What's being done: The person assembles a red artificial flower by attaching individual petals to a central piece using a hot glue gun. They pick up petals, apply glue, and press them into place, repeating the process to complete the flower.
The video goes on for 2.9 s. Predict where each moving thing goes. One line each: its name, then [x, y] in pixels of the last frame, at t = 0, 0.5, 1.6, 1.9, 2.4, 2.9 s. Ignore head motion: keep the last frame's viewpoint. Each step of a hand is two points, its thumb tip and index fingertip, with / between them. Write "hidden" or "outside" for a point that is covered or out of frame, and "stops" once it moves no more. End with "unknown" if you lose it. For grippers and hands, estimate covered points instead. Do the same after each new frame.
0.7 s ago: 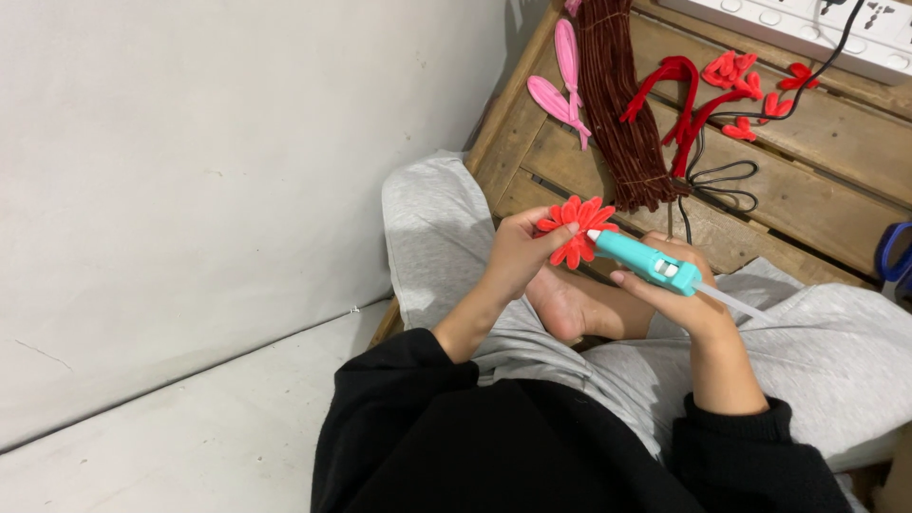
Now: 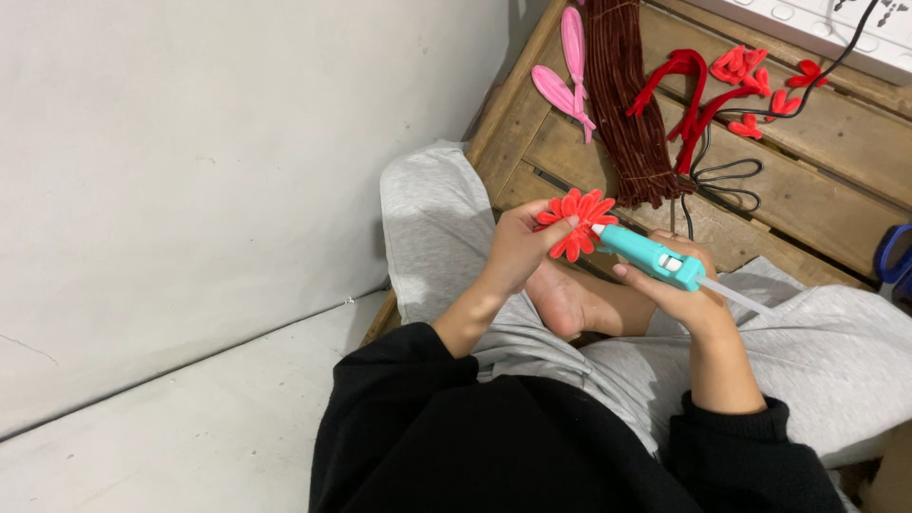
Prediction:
red pipe-cleaner flower: [576, 224] [568, 215] [546, 197] [552, 196] [556, 206] [586, 234]
teal hot glue gun: [651, 256] [648, 254] [777, 174] [786, 182] stops
small red petal cluster: [738, 64] [738, 64] [738, 64] [738, 64] [783, 79] [681, 241]
left hand: [579, 217]/[574, 212] [567, 207]/[565, 198] [541, 190]/[542, 183] [548, 189]/[549, 184] [553, 199]/[554, 194] [582, 226]/[585, 218]
right hand: [619, 272]/[644, 278] [615, 269]/[638, 271] [794, 184]/[816, 176] [743, 61]/[743, 47] [779, 81]/[814, 45] [684, 244]/[696, 226]

